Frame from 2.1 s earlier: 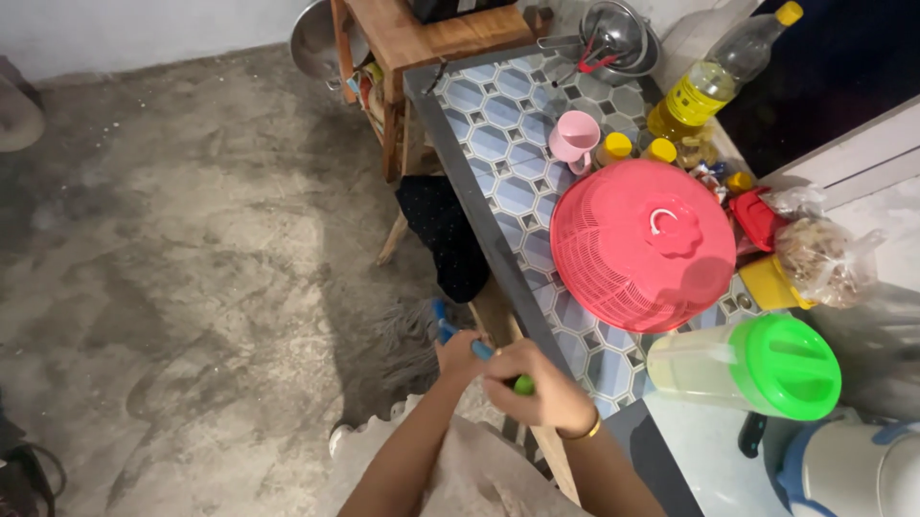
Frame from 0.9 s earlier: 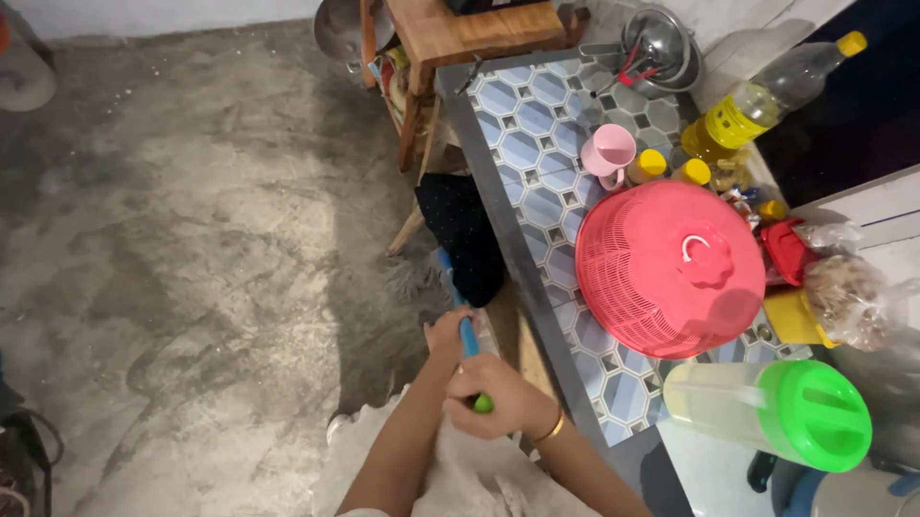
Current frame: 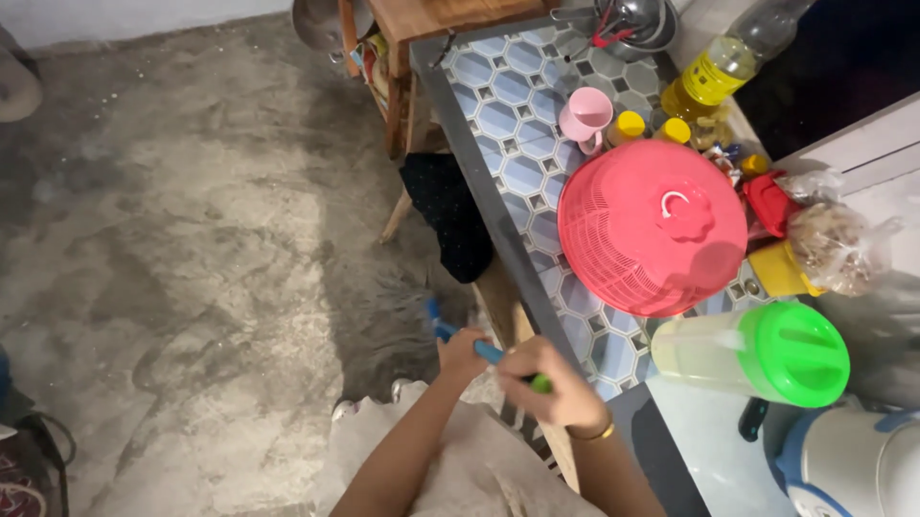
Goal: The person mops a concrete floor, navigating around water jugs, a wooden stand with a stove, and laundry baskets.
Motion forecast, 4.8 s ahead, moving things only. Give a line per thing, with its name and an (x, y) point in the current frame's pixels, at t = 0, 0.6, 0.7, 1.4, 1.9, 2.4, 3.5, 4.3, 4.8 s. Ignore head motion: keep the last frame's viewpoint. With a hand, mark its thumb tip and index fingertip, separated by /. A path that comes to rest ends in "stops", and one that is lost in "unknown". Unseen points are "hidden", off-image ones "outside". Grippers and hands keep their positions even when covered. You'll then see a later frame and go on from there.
string mop with blue handle: (443, 330) (395, 378) (377, 394) (379, 450) (488, 424) (393, 498) (446, 483) (540, 459) (454, 499)
left hand: (490, 348)/(487, 344) (463, 363)/(458, 365) (450, 375)/(443, 373) (458, 431)/(453, 425) (507, 428)/(500, 422) (466, 447)/(457, 442) (498, 439)/(495, 434) (492, 465)/(484, 471) (505, 441)/(500, 438)
right hand: (502, 380)/(510, 381) (518, 382)/(528, 404) (522, 381)/(534, 406) outside outside (566, 491)/(575, 507) outside outside (599, 513)/outside

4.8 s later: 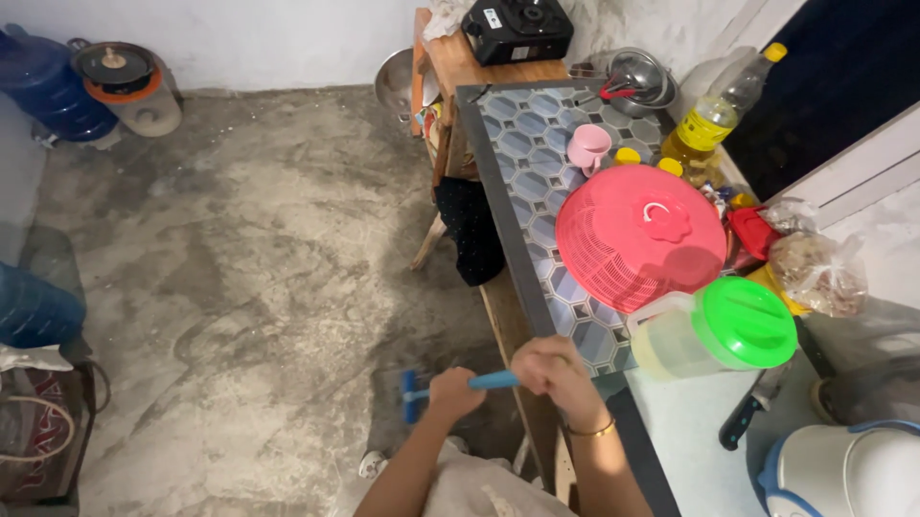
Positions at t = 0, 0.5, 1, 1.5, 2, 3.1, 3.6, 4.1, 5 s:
string mop with blue handle: (421, 395) (407, 394) (486, 395) (411, 391) (430, 384) (330, 424) (377, 383) (281, 420) (357, 377)
left hand: (480, 389)/(477, 391) (472, 393)/(468, 389) (505, 395)/(497, 385) (470, 382)/(467, 386) (488, 384)/(484, 383) (409, 411)/(400, 409) (425, 405)/(420, 404) (375, 414)/(375, 410) (413, 401)/(409, 390)
right hand: (527, 362)/(533, 381) (523, 368)/(538, 390) (433, 447)/(447, 447) (530, 354)/(532, 373) (526, 362)/(536, 377) (436, 383)/(455, 400) (343, 466)/(366, 466) (373, 403)/(396, 426) (337, 432)/(358, 435)

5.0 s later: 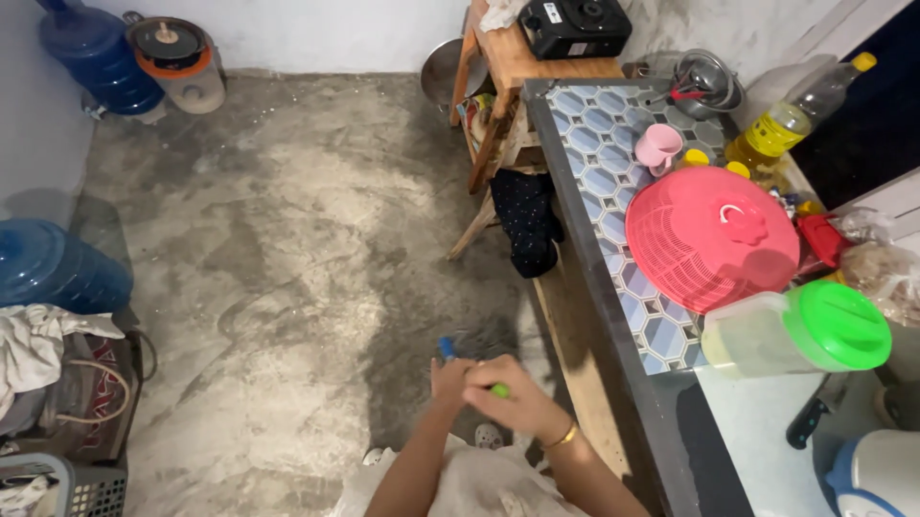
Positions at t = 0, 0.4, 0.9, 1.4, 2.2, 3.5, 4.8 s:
string mop with blue handle: (448, 352) (380, 381) (452, 361) (391, 385) (472, 362) (406, 361) (305, 367)
left hand: (483, 381)/(477, 370) (442, 382)/(440, 375) (477, 389)/(475, 384) (459, 383)/(453, 383) (475, 388)/(471, 382) (441, 388)/(437, 382) (371, 388)/(365, 390)
right hand: (468, 394)/(483, 399) (517, 358)/(523, 381) (435, 411)/(476, 421) (531, 363)/(526, 380) (406, 420)/(448, 431) (362, 439)/(403, 448) (266, 410)/(293, 432)

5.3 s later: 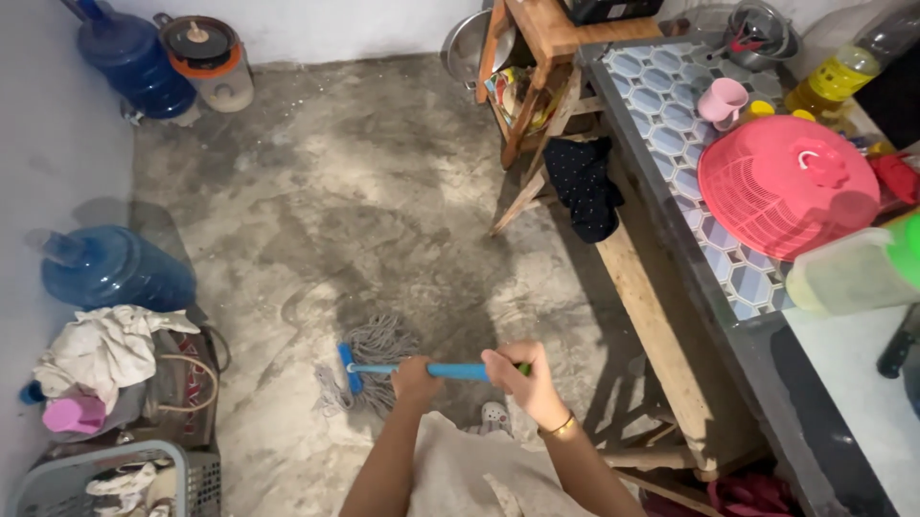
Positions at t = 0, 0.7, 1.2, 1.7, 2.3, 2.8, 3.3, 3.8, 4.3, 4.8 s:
string mop with blue handle: (378, 369) (449, 352) (393, 386) (488, 342) (399, 376) (397, 367) (400, 352) (366, 377) (443, 352) (333, 381)
left hand: (442, 373)/(437, 369) (490, 379)/(484, 367) (459, 380)/(451, 374) (516, 377)/(511, 367) (464, 374)/(460, 370) (453, 380)/(448, 378) (458, 375)/(457, 365) (433, 378)/(427, 365) (482, 376)/(476, 369) (404, 373)/(404, 368)
right hand: (492, 350)/(512, 381) (484, 388)/(502, 402) (531, 339)/(546, 372) (482, 400)/(519, 414) (530, 342)/(547, 374) (439, 404)/(480, 418) (463, 375)/(470, 397) (477, 362)/(499, 400) (434, 401)/(469, 413) (426, 337)/(433, 378)

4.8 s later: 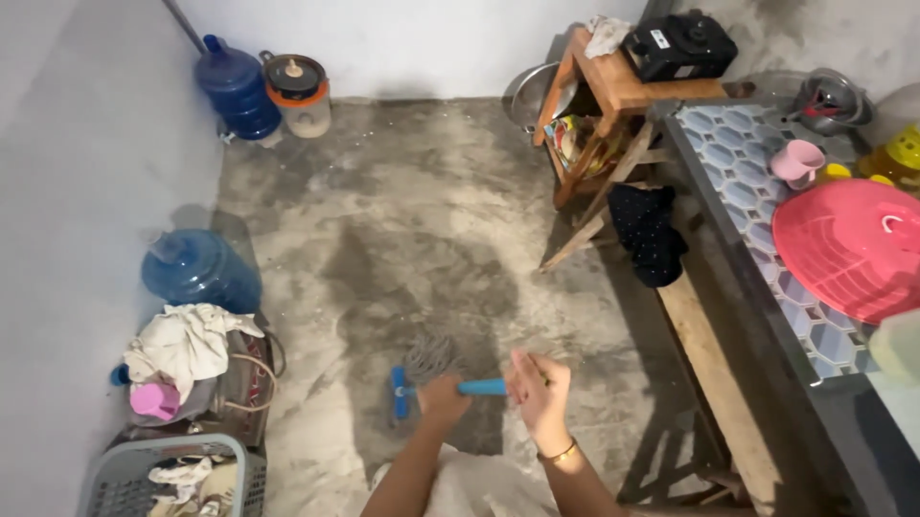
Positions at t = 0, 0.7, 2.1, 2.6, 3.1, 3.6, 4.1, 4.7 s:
string mop with blue handle: (411, 391) (433, 381) (435, 378) (367, 405) (382, 394) (407, 376) (267, 429) outside
left hand: (465, 395)/(464, 390) (470, 407)/(465, 408) (475, 410)/(471, 397) (443, 406)/(438, 402) (454, 407)/(451, 401) (464, 401)/(461, 396) (359, 416)/(357, 415) (309, 454)/(303, 454)
right hand: (520, 351)/(524, 391) (434, 388)/(461, 417) (410, 422)/(439, 443) (477, 365)/(487, 403) (445, 381)/(466, 413) (418, 387)/(426, 406) (373, 381)/(386, 418) (232, 430)/(286, 430)

